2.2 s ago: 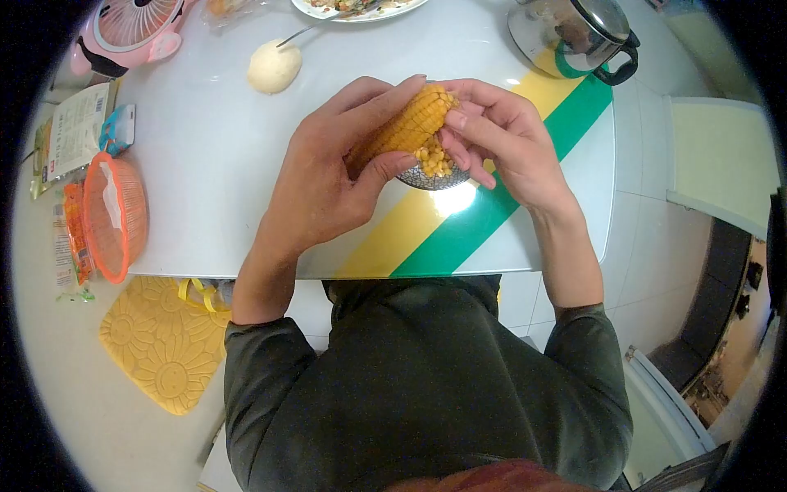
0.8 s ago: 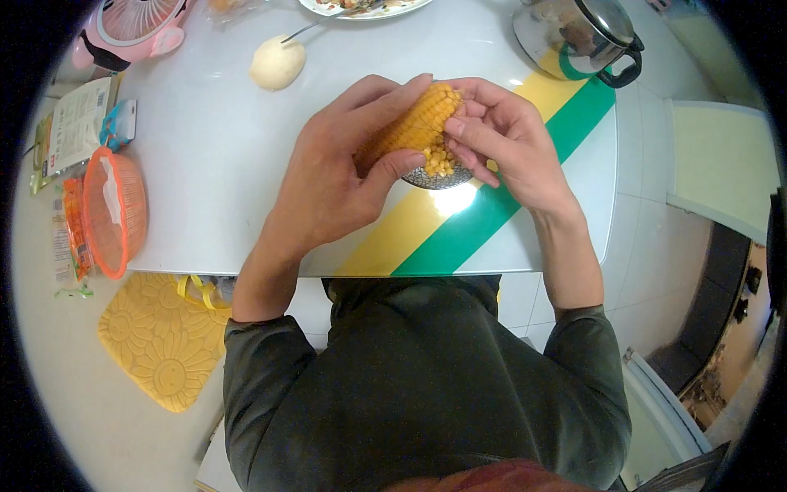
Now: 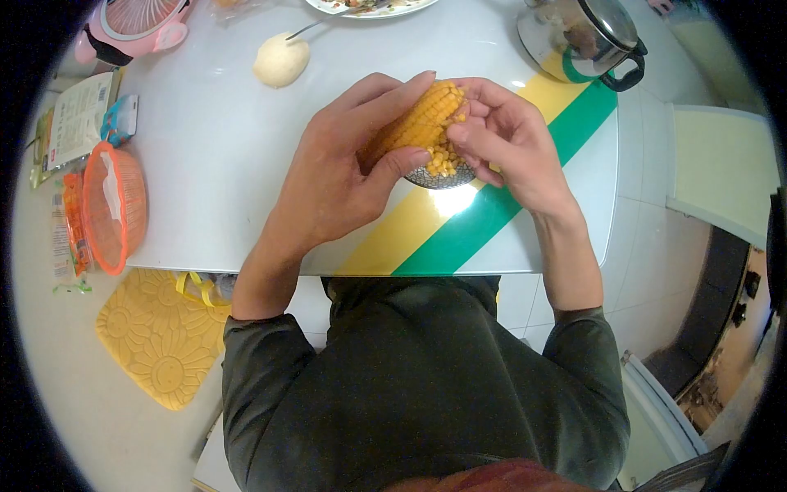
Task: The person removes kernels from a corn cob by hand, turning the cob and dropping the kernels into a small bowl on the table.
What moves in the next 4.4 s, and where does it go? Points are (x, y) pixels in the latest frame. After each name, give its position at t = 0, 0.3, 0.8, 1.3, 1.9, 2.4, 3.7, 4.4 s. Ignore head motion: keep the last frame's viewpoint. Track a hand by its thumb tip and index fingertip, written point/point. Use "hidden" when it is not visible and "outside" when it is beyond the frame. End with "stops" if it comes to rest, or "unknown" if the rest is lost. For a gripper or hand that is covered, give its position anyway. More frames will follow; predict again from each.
yellow corn cob: (414, 125) (417, 126) (417, 126) (420, 126) (417, 125) (416, 124) (383, 127) (387, 128)
left hand: (426, 158)/(436, 78) (427, 158)/(437, 79) (425, 152)/(436, 81) (431, 156)/(438, 78) (432, 160)/(436, 74) (429, 168)/(432, 75) (395, 97)/(399, 48) (400, 95)/(406, 56)
right hand: (448, 127)/(436, 95) (444, 130)/(436, 96) (444, 138)/(437, 98) (443, 136)/(434, 98) (436, 138)/(435, 97) (442, 140)/(438, 90) (469, 109)/(457, 89) (464, 105)/(453, 91)

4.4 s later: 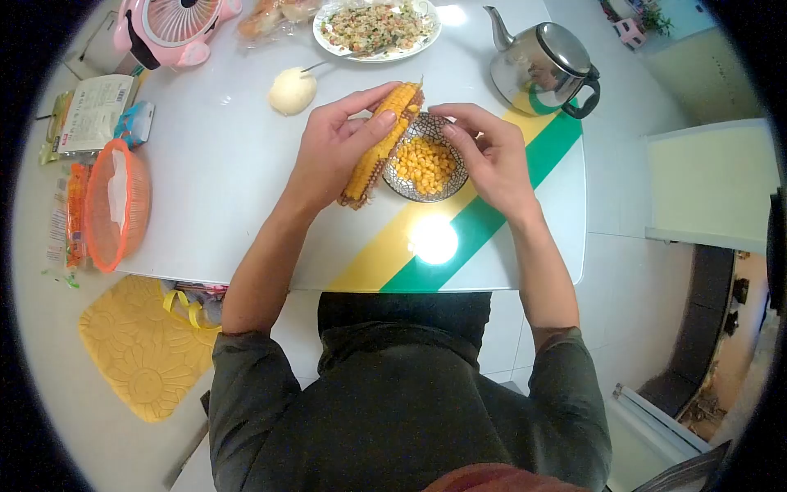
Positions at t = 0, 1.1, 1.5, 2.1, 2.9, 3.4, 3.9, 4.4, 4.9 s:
yellow corn cob: (382, 144) (384, 156) (356, 134) (360, 134) (374, 141) (380, 141) (377, 143) (389, 165) (398, 167)
small patterned bowl: (425, 157) (431, 161) (474, 152) (460, 159) (432, 167) stops
left hand: (395, 115)/(400, 88) (396, 121)/(410, 100) (346, 93)/(377, 70) (356, 94)/(382, 73) (376, 101)/(398, 85) (374, 100)/(403, 84) (364, 104)/(399, 82) (394, 138)/(419, 110) (409, 140)/(427, 111)
right hand: (444, 128)/(435, 116) (413, 220)/(466, 110) (452, 193)/(506, 120) (438, 203)/(498, 118) (462, 213)/(534, 154) (538, 212)/(564, 190) (544, 216)/(564, 194) (548, 213)/(542, 221) (570, 218)/(544, 218)

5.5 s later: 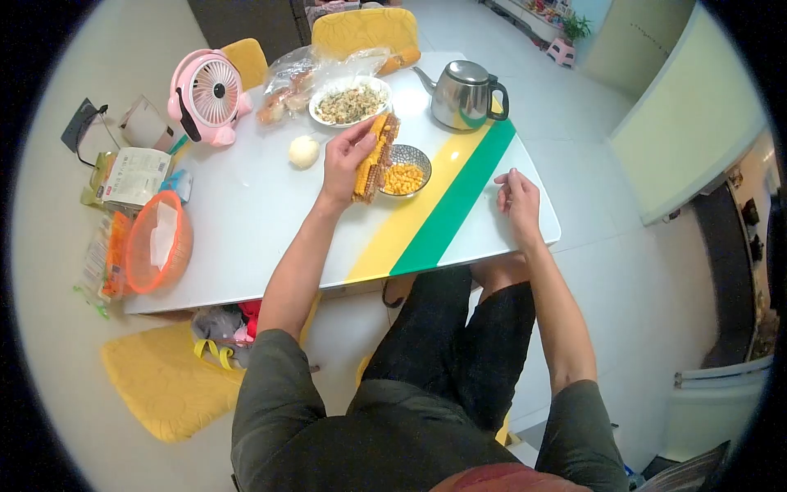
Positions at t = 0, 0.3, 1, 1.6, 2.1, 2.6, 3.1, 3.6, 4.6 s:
yellow corn cob: (375, 157) (378, 159) (371, 159) (369, 153) (344, 156) (343, 153) (361, 153) (367, 156) (371, 147)
small patterned bowl: (405, 172) (405, 172) (405, 172) (405, 172) (390, 167) (386, 172) stops
left hand: (373, 133)/(382, 119) (376, 135)/(383, 118) (366, 135)/(377, 118) (361, 128)/(375, 115) (340, 135)/(350, 124) (340, 136)/(343, 125) (371, 153)/(360, 124) (375, 171)/(370, 134) (372, 159)/(368, 133)
right hand: (512, 168)/(496, 183) (513, 169)/(496, 183) (504, 171)/(490, 187) (450, 143)/(447, 156) (412, 155)/(410, 165) (383, 131)/(383, 134) (376, 152)/(374, 136) (381, 156)/(377, 142) (395, 139)/(387, 129)

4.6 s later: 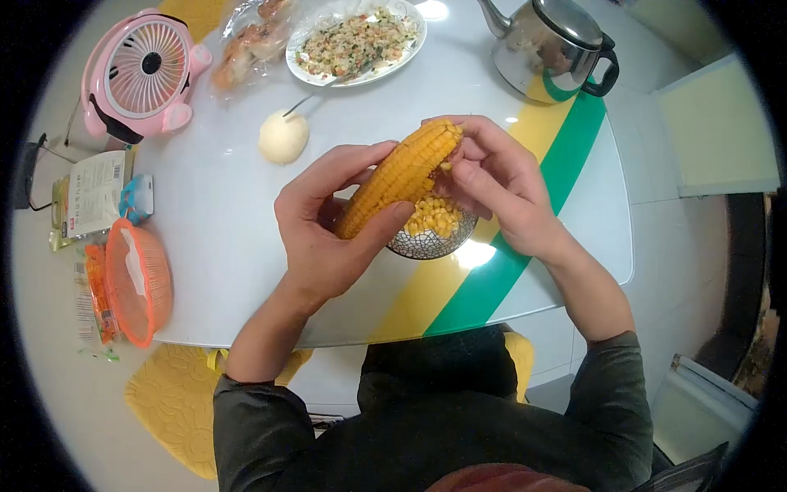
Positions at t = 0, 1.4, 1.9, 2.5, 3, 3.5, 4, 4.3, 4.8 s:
yellow corn cob: (400, 178) (391, 190) (391, 192) (395, 188) (395, 191) (396, 184) stops
left hand: (402, 205)/(392, 147) (396, 213)/(383, 156) (398, 218)/(384, 160) (399, 214)/(386, 156) (407, 218)/(393, 155) (409, 221)/(391, 153) (385, 186)/(388, 155) (383, 183)/(386, 151) (372, 174)/(383, 157)
right hand: (451, 167)/(432, 129) (425, 208)/(413, 137) (416, 211)/(408, 142) (426, 199)/(414, 139) (417, 206)/(413, 135) (421, 200)/(413, 135) (405, 204)/(410, 129) (409, 204)/(410, 135) (415, 198)/(414, 119)

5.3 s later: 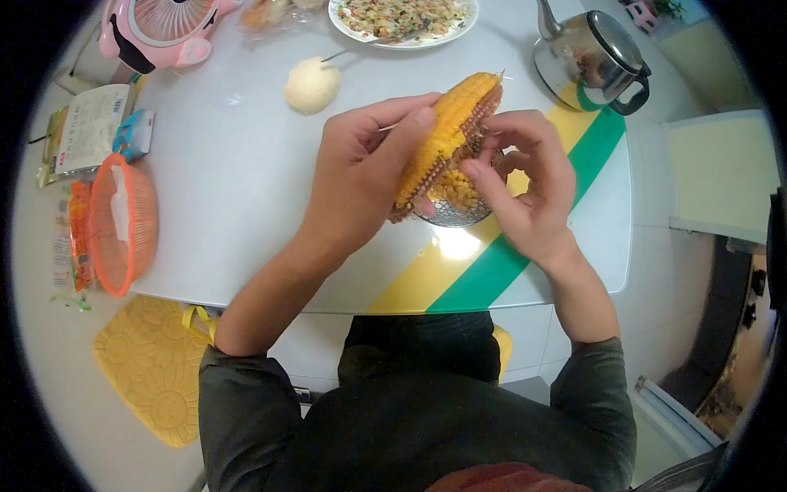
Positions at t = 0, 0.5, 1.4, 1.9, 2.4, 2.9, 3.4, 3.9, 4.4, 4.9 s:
yellow corn cob: (444, 143) (459, 135) (425, 147) (426, 154) (423, 152) (421, 154) (419, 156) (411, 153) stops
left hand: (426, 111)/(446, 106) (445, 135)/(447, 106) (404, 149)/(425, 116) (435, 192)/(436, 121) (430, 195)/(433, 120) (426, 194)/(432, 121) (422, 192)/(431, 124) unknown
right hand: (463, 167)/(488, 112) (455, 176)/(474, 151) (488, 137)/(461, 109) (487, 146)/(462, 114) (491, 140)/(459, 113) (485, 150)/(458, 116) (486, 152)/(457, 115) (489, 152)/(456, 114) (493, 149)/(457, 118) (477, 156)/(452, 122)

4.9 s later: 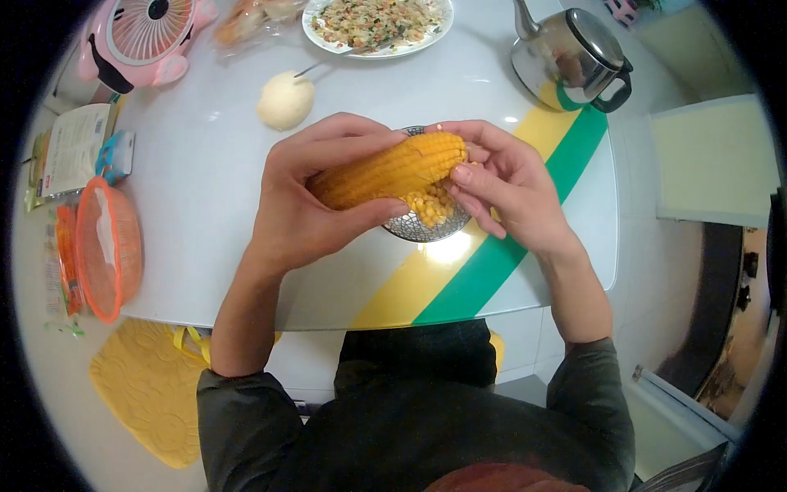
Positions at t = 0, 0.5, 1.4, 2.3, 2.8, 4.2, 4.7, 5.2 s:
right hand: (456, 168)/(429, 133) (451, 168)/(430, 133) (451, 168)/(436, 133) (449, 179)/(432, 129) (440, 176)/(430, 137) (438, 180)/(431, 130) (433, 177)/(431, 133) (431, 179)/(433, 134)

